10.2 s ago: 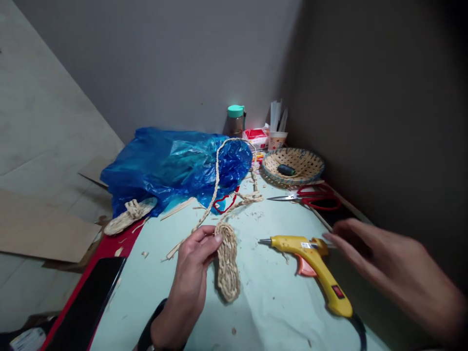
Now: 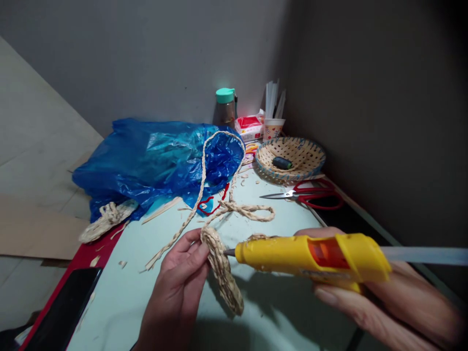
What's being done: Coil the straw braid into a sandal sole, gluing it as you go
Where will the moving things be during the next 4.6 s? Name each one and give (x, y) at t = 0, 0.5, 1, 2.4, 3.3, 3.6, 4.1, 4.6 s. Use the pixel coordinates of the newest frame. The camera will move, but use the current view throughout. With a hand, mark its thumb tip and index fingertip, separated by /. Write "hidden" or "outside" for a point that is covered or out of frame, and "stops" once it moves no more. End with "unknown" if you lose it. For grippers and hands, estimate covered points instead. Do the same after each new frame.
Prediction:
coiled straw sole with trailing braid: (223, 271) (210, 262) (210, 279) (227, 270) (221, 274) stops
yellow hot glue gun: hidden (316, 229) hidden (326, 277) stops
left hand: (208, 238)/(209, 227) (202, 239)/(196, 230) (206, 251)/(197, 230) (225, 252)/(224, 239) (221, 249)/(217, 236) (220, 250)/(217, 236) (219, 248)/(211, 233) (217, 246)/(212, 233)

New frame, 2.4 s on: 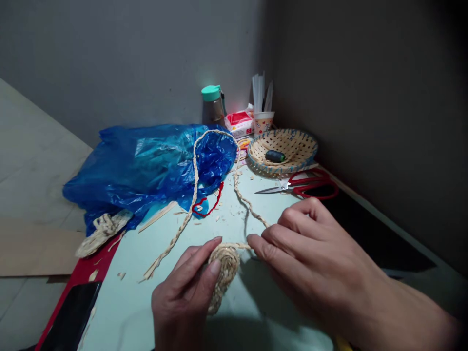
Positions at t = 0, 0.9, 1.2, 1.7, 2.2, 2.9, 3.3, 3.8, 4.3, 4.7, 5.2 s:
coiled straw sole with trailing braid: (222, 273) (218, 277) (217, 277) (218, 277) (221, 278) (226, 281) (235, 290) (235, 275) (258, 301) (277, 328) (284, 346)
left hand: (220, 254)/(217, 241) (217, 251)/(212, 238) (215, 252)/(211, 239) (213, 251)/(205, 236) (212, 249)/(207, 235) (215, 252)/(210, 231) (218, 259)/(216, 236) (204, 254)/(202, 229) (223, 266)/(223, 241) (235, 279)/(233, 257) (243, 285)/(238, 261)
right hand: (266, 243)/(264, 262) (249, 260)/(245, 276) (249, 263)/(242, 275) (245, 267)/(232, 260) (244, 272)/(229, 251) (243, 267)/(235, 264) (243, 262)/(231, 252) (266, 304)/(259, 232) (273, 276)/(257, 268) (277, 208)/(269, 223) (240, 210)/(241, 218)

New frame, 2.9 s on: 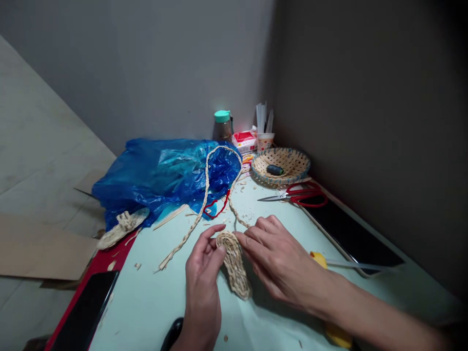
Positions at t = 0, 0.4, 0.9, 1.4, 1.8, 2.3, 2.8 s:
coiled straw sole with trailing braid: (234, 264) (242, 270) (242, 258) (261, 272) (275, 290) (280, 307) (290, 323)
left hand: (227, 240)/(221, 225) (229, 244)/(226, 229) (219, 239)/(214, 223) (234, 247)/(232, 232) (243, 257)/(240, 245) (250, 258)/(245, 247) (257, 267)/(253, 257)
right hand: (249, 253)/(241, 253) (249, 246)/(239, 240) (266, 279)/(261, 226) (272, 252)/(261, 247) (275, 203)/(269, 215) (247, 209)/(247, 215) (254, 204)/(258, 220)

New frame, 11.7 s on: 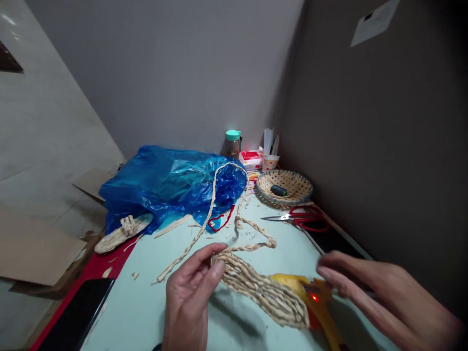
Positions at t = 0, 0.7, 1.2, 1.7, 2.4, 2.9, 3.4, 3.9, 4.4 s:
coiled straw sole with trailing braid: (260, 290) (269, 293) (268, 295) (266, 296) (253, 286) (253, 269) (264, 273) (263, 283) (262, 284)
left hand: (223, 262)/(220, 247) (242, 257)/(237, 253) (242, 257)/(231, 252) (240, 255)/(230, 251) (232, 258)/(229, 249) (233, 250)/(225, 243) (258, 286)/(245, 255) (257, 290)/(257, 268) (255, 290)/(258, 269)
right hand: (319, 278)/(314, 287) (284, 270)/(279, 258) (284, 277)/(281, 278) (283, 287)/(278, 282) (272, 285)/(261, 253) (265, 287)/(254, 234) (276, 291)/(260, 232) (281, 302)/(255, 240) (269, 306)/(254, 239)

